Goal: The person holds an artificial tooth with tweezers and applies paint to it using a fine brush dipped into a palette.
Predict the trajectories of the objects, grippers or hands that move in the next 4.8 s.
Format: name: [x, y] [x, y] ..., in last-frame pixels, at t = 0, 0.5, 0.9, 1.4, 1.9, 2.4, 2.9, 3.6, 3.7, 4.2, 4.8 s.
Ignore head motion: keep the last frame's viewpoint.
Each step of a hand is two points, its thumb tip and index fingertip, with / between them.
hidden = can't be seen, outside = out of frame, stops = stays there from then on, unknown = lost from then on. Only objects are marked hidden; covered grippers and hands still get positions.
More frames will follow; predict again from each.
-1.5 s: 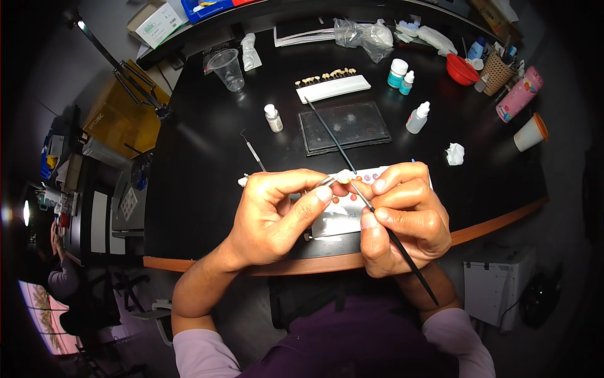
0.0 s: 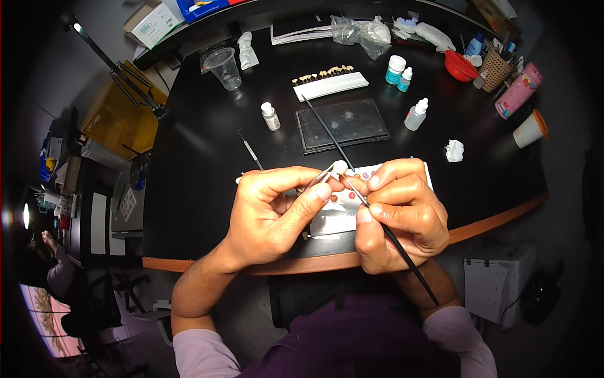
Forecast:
fine black paintbrush: [390, 234] [397, 234] [415, 222] [404, 230] [423, 257] [391, 279] [371, 291] [345, 304] stops
metal tweezers: [321, 177] [320, 169] [274, 163] [266, 170] [285, 224] [276, 274] [280, 307] [267, 309] stops
artificial tooth crown: [340, 167] [335, 163] [294, 159] [283, 168] [304, 222] [294, 274] [296, 304] [277, 303] [277, 302] [278, 303] [277, 308]
tooth shade guide tab: [314, 237] [314, 237] [314, 237] [314, 237] [317, 237] [313, 266] [309, 296] [295, 303] [295, 302] [294, 301] [294, 306]
left hand: [325, 187]/[336, 179] [321, 179]/[332, 176] [280, 169]/[282, 165] [271, 179]/[278, 179] [303, 238]/[294, 220] [290, 268]/[287, 263] [294, 297]/[285, 285] [268, 311]/[264, 295] stops
right hand: [360, 206]/[373, 207] [364, 205]/[378, 205] [389, 193]/[401, 193] [376, 200]/[389, 195] [407, 232]/[417, 230] [363, 267]/[359, 256] [326, 281]/[332, 275] [311, 296]/[314, 292] [310, 296]/[313, 292] [309, 294]/[312, 290] [310, 301]/[313, 296]

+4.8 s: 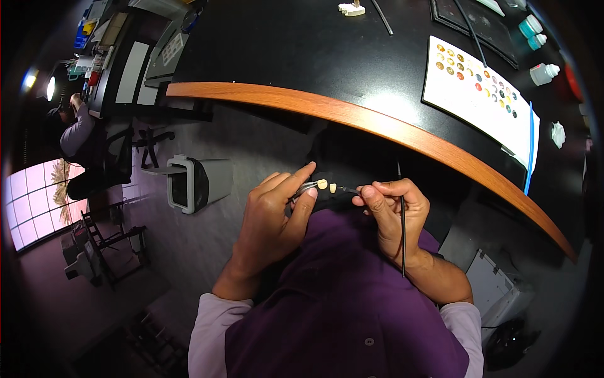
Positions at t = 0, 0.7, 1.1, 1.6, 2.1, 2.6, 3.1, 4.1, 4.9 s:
fine black paintbrush: [403, 219] [407, 225] [488, 210] [545, 215] [532, 169] [520, 177] [514, 175] [512, 175] [562, 157]
metal tweezers: [307, 186] [306, 187] [313, 149] [460, 59] [458, 62] [462, 61] [462, 46] [462, 48] [471, 25]
artificial tooth crown: [322, 184] [321, 185] [329, 153] [467, 74] [465, 78] [468, 77] [471, 64] [472, 66] [489, 36]
tooth shade guide tab: [345, 190] [347, 202] [472, 141] [475, 134] stops
left hand: [307, 190]/[314, 163] [309, 194]/[310, 166] [316, 149]/[330, 129] [444, 52]/[455, 45] [446, 54]/[458, 48] [454, 52]/[459, 43] [456, 40]/[457, 30] [457, 43]/[455, 32] [474, 36]/[481, 24]
right hand: [366, 192]/[372, 187] [367, 202]/[376, 200] [481, 149]/[488, 159] [548, 154]/[541, 119] [521, 133]/[520, 118] [500, 142]/[506, 137] [490, 145]/[495, 141] [486, 144]/[491, 141] [539, 113]/[546, 94]

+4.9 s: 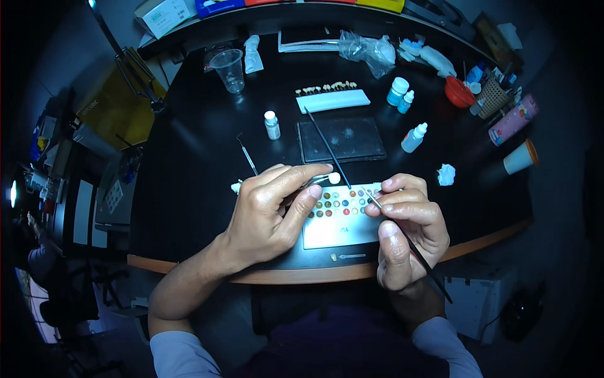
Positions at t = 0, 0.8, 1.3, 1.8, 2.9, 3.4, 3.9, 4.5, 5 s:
fine black paintbrush: [410, 245] [386, 251] [383, 255] [382, 256] [378, 260] [374, 261] [373, 261] [375, 260] [380, 258]
metal tweezers: [318, 179] [321, 193] stops
artificial tooth crown: [334, 178] [339, 191] stops
left hand: [320, 190]/[327, 169] [318, 205]/[331, 192] [319, 207]/[331, 192] [318, 208]/[331, 194] [317, 208]/[327, 194] [316, 206]/[328, 193] [323, 206]/[333, 192] [315, 208]/[327, 193] [317, 204]/[332, 191]
right hand: [380, 226]/[383, 209] [353, 221]/[373, 222] [352, 222]/[371, 224] [351, 223]/[371, 227] [348, 226]/[363, 231] [344, 226]/[358, 230] [339, 224]/[353, 228] [346, 224]/[360, 228] [351, 223]/[366, 226]

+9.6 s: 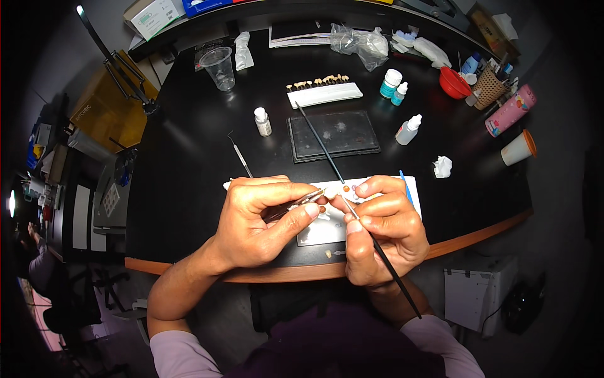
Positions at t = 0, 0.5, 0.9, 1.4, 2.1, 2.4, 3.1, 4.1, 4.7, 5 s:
fine black paintbrush: [383, 255] [378, 248] [377, 248] [380, 255] [380, 254] [380, 255] [436, 250] [402, 249] [366, 249] [367, 256]
metal tweezers: [311, 196] [308, 190] [308, 191] [310, 195] [310, 195] [311, 196] [297, 194] [308, 188] [297, 194] [299, 194]
artificial tooth crown: [330, 193] [326, 188] [326, 189] [329, 194] [329, 193] [330, 194] [316, 192] [322, 184] [312, 194] [313, 191]
left hand: [312, 211]/[320, 195] [310, 201]/[321, 196] [311, 202]/[321, 196] [310, 204]/[319, 192] [312, 209]/[320, 194] [313, 209]/[322, 196] [300, 202]/[309, 189] [307, 194]/[325, 194] [290, 200]/[319, 196] [291, 195]/[318, 204]
right hand: [347, 219]/[364, 222] [340, 214]/[359, 218] [341, 215]/[359, 220] [348, 219]/[365, 222] [349, 219]/[363, 222] [348, 221]/[362, 225] [412, 226]/[413, 225] [370, 221]/[379, 211] [339, 226]/[355, 228] [333, 225]/[351, 228]

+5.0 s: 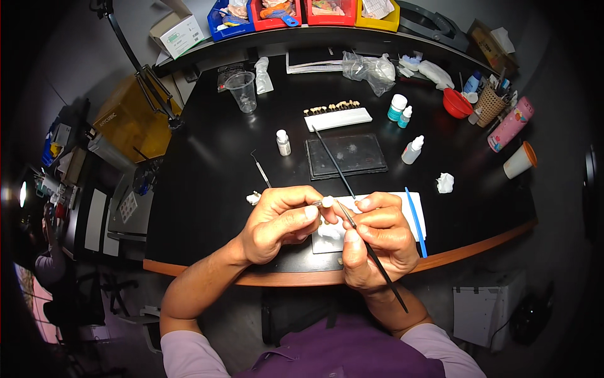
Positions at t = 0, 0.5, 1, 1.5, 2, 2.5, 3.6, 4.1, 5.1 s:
left hand: [310, 203]/[332, 213] [310, 204]/[332, 215] [311, 208]/[333, 217] [315, 213]/[334, 216] [315, 215]/[334, 214] [314, 214]/[331, 213] [316, 216]/[331, 212] [316, 223]/[327, 208] [321, 220]/[327, 209]

